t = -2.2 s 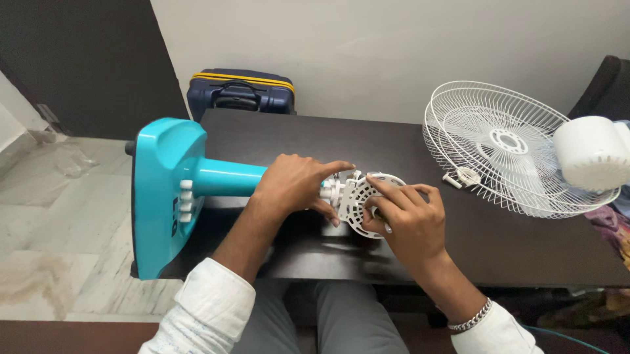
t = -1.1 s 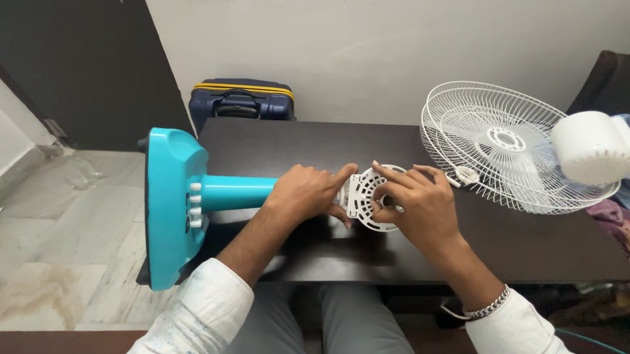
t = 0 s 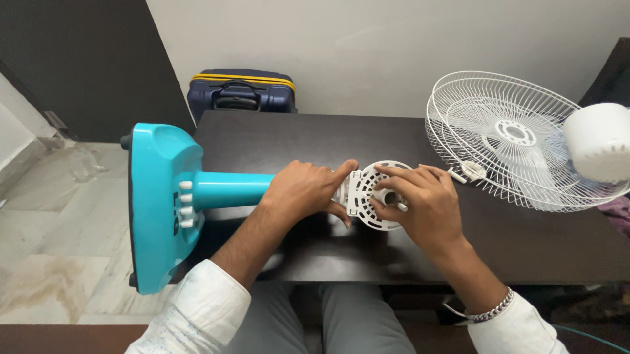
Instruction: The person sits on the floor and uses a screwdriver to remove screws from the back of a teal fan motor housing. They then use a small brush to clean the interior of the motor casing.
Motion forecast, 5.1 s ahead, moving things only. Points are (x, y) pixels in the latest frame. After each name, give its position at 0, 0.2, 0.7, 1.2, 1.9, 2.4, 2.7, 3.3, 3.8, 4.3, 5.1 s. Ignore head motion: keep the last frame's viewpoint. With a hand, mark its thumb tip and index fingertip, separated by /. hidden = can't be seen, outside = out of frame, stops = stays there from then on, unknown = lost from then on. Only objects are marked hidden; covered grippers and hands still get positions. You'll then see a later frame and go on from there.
right hand: (373, 200)/(382, 188) (374, 201)/(381, 192) (372, 204)/(379, 198) (373, 204)/(381, 200) (373, 204)/(373, 197) (370, 208)/(375, 194) (371, 205)/(379, 199) (367, 208)/(378, 205) (366, 212)/(378, 209) (368, 209)/(382, 208) (410, 220)/(428, 180)

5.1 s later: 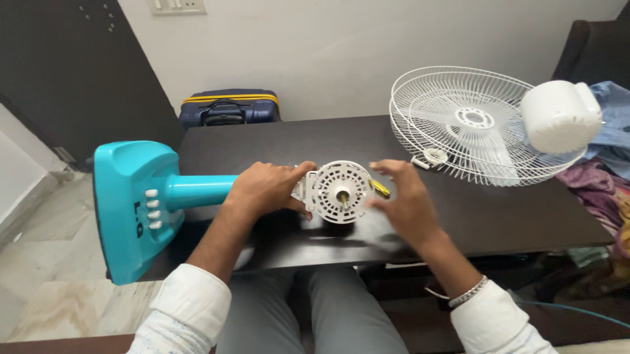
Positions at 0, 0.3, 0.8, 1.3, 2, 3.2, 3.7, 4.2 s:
yellow-handled screwdriver: (377, 187) (377, 187) (374, 184) (376, 179) (396, 166) (357, 179) (350, 178) (346, 179)
right hand: (361, 202)/(375, 165) (387, 192)/(397, 174) (381, 193)/(381, 177) (382, 186)/(392, 190) (393, 174)/(393, 158) (368, 198)/(369, 183) (365, 207)/(366, 184) (359, 195)/(363, 179)

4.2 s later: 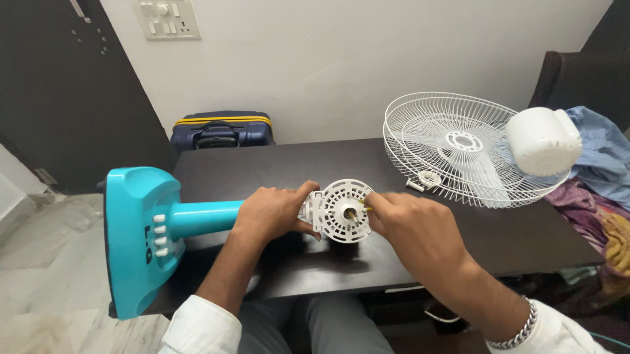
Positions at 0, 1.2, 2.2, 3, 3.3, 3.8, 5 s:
yellow-handled screwdriver: (366, 207) hidden (365, 217) (367, 215) (366, 222) (361, 214) (362, 214)
right hand: (370, 220)/(374, 204) (352, 232)/(356, 215) (369, 230)/(369, 209) (363, 230)/(363, 208) (359, 235)/(358, 224) (363, 229)/(360, 216) (361, 229)/(355, 217)

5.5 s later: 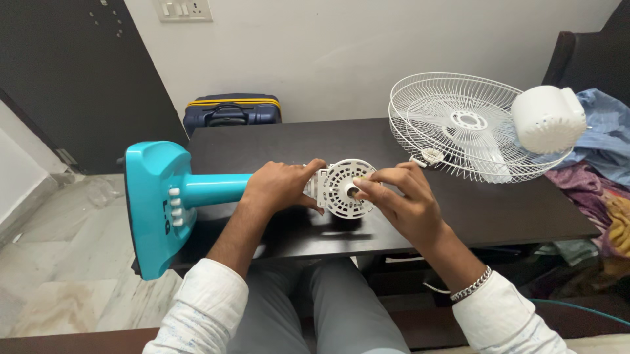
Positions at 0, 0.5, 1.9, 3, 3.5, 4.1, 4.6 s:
yellow-handled screwdriver: (362, 179) (360, 177) (372, 177) hidden (371, 170) (393, 194) (388, 192)
right hand: (355, 198)/(353, 180) (360, 188)/(355, 179) (368, 185)/(382, 174) (372, 190)/(379, 188) (374, 164)/(383, 162) (391, 202)/(392, 183) (384, 201)/(386, 184)

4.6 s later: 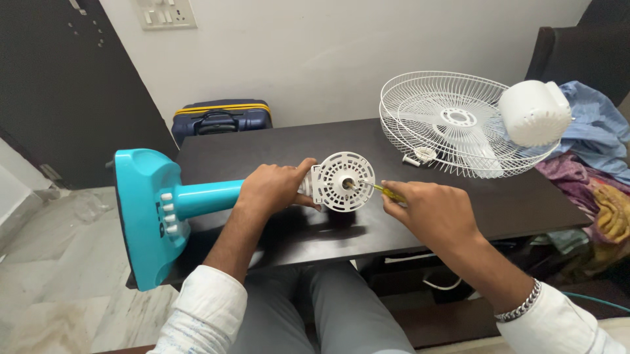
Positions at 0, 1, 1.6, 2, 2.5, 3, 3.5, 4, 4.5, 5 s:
yellow-handled screwdriver: (388, 192) (374, 190) (362, 190) (374, 187) (373, 191) stops
right hand: (384, 201)/(385, 184) (365, 194)/(376, 177) (359, 206)/(352, 194) (372, 196)/(368, 188) (369, 203)/(370, 186) (382, 204)/(375, 189) (374, 201)/(374, 191) (371, 209)/(371, 201) (371, 210)/(373, 198) (366, 219)/(372, 205)

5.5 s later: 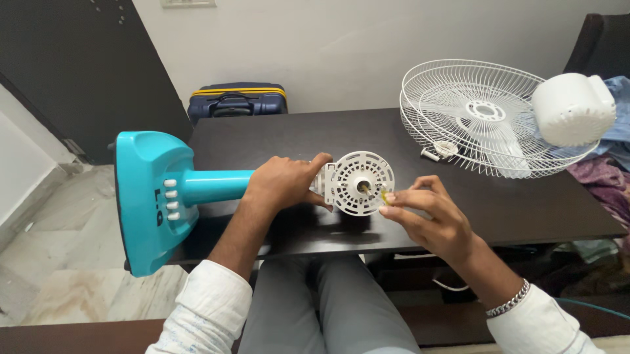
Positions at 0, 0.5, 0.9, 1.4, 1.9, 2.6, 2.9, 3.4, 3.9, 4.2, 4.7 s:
yellow-handled screwdriver: (384, 196) (385, 192) (387, 188) (386, 191) (386, 193) (380, 197) (378, 194) (388, 206) (364, 237) (373, 228) (374, 222)
right hand: (394, 212)/(385, 210) (381, 212)/(384, 204) (383, 208)/(386, 196) (384, 212)/(387, 201) (379, 216)/(383, 203) (376, 215)/(374, 206) (383, 205)/(377, 201) (374, 213)/(385, 196) (362, 263)/(367, 255) (374, 254)/(380, 243) (372, 244)/(383, 232)

